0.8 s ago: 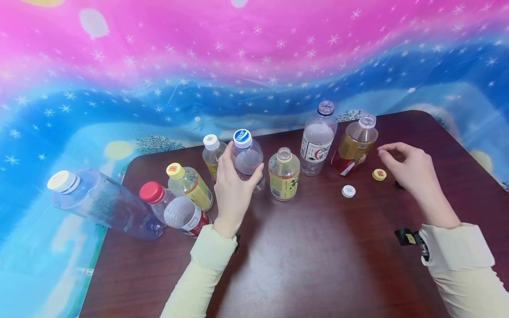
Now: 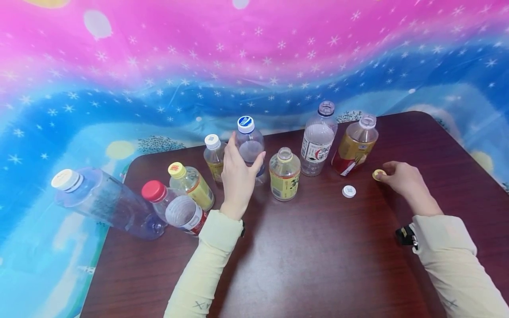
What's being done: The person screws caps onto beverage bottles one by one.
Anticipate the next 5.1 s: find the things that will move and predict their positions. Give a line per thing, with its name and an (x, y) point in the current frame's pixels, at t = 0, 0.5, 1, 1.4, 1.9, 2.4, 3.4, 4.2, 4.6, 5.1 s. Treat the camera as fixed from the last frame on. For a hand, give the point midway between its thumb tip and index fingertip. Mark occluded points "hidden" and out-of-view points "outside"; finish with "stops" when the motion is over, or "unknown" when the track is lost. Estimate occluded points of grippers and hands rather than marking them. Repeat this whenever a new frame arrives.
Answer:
small bottle with yellow label: (285, 176) (285, 176) (285, 176) (285, 176) (287, 173) (285, 174) (293, 202) (289, 201) stops
yellow cap with red print: (379, 175) (379, 178) (380, 177) (381, 170) (379, 165) (379, 165) (322, 170) (291, 181) stops
left hand: (251, 142) (250, 139) (249, 141) (269, 163) (287, 171) (286, 172) (294, 198) stops
right hand: (385, 172) (382, 176) (383, 177) (384, 170) (381, 166) (379, 164) (320, 170) (291, 182) stops

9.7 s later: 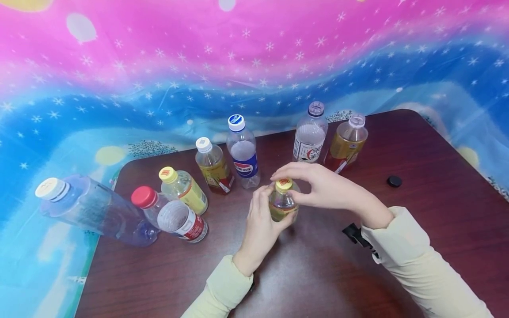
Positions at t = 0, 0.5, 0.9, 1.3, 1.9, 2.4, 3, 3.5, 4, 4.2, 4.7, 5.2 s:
small bottle with yellow label: (283, 203) (284, 202) (284, 202) (283, 202) (284, 202) (283, 202) (286, 201) (283, 183) (282, 162) (282, 157) (282, 154) (282, 152)
yellow cap with red print: (283, 184) (284, 183) (283, 183) (283, 183) (283, 183) (283, 183) (287, 182) (281, 163) (277, 143) (278, 139) (278, 136) (278, 133)
left hand: (287, 200) (287, 199) (287, 199) (287, 199) (287, 200) (287, 199) (290, 197) (285, 179) (282, 158) (282, 153) (282, 149) (282, 148)
right hand: (282, 187) (285, 185) (284, 183) (285, 184) (286, 184) (286, 185) (290, 183) (339, 153) (403, 157) (402, 168) (398, 178) (398, 180)

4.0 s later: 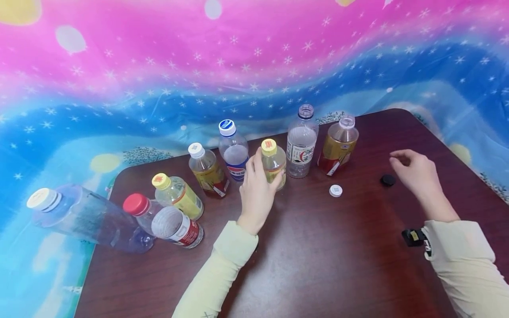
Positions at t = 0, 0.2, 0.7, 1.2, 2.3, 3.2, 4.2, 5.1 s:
clear bottle with white label: (301, 142) (301, 142) (301, 142) (301, 142) (305, 138) (312, 143) (303, 185) (301, 187)
black cap: (387, 180) (386, 180) (387, 180) (387, 180) (386, 170) (380, 159) (327, 151) (303, 161)
left hand: (274, 160) (274, 156) (274, 152) (274, 151) (307, 127) (315, 136) (308, 179) (308, 180)
right hand: (394, 156) (394, 167) (391, 177) (391, 179) (390, 168) (382, 158) (327, 151) (304, 161)

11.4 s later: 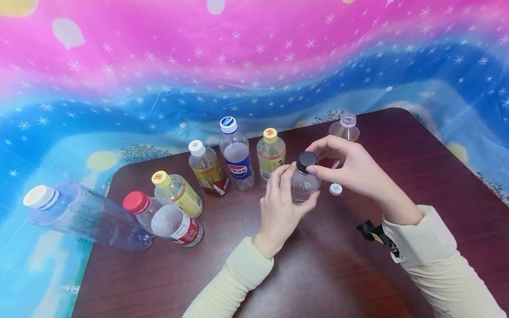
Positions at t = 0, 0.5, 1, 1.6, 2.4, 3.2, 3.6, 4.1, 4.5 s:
clear bottle with white label: (304, 185) (304, 185) (303, 186) (304, 185) (304, 184) (306, 169) (313, 145) (316, 135) (313, 135)
black cap: (307, 160) (306, 160) (307, 161) (307, 161) (307, 160) (308, 145) (314, 120) (316, 110) (312, 110)
left hand: (310, 179) (310, 179) (310, 179) (310, 179) (310, 179) (312, 162) (317, 137) (319, 126) (316, 126)
right hand: (310, 161) (309, 160) (306, 161) (307, 162) (309, 161) (335, 153) (341, 182) (337, 189) (337, 191)

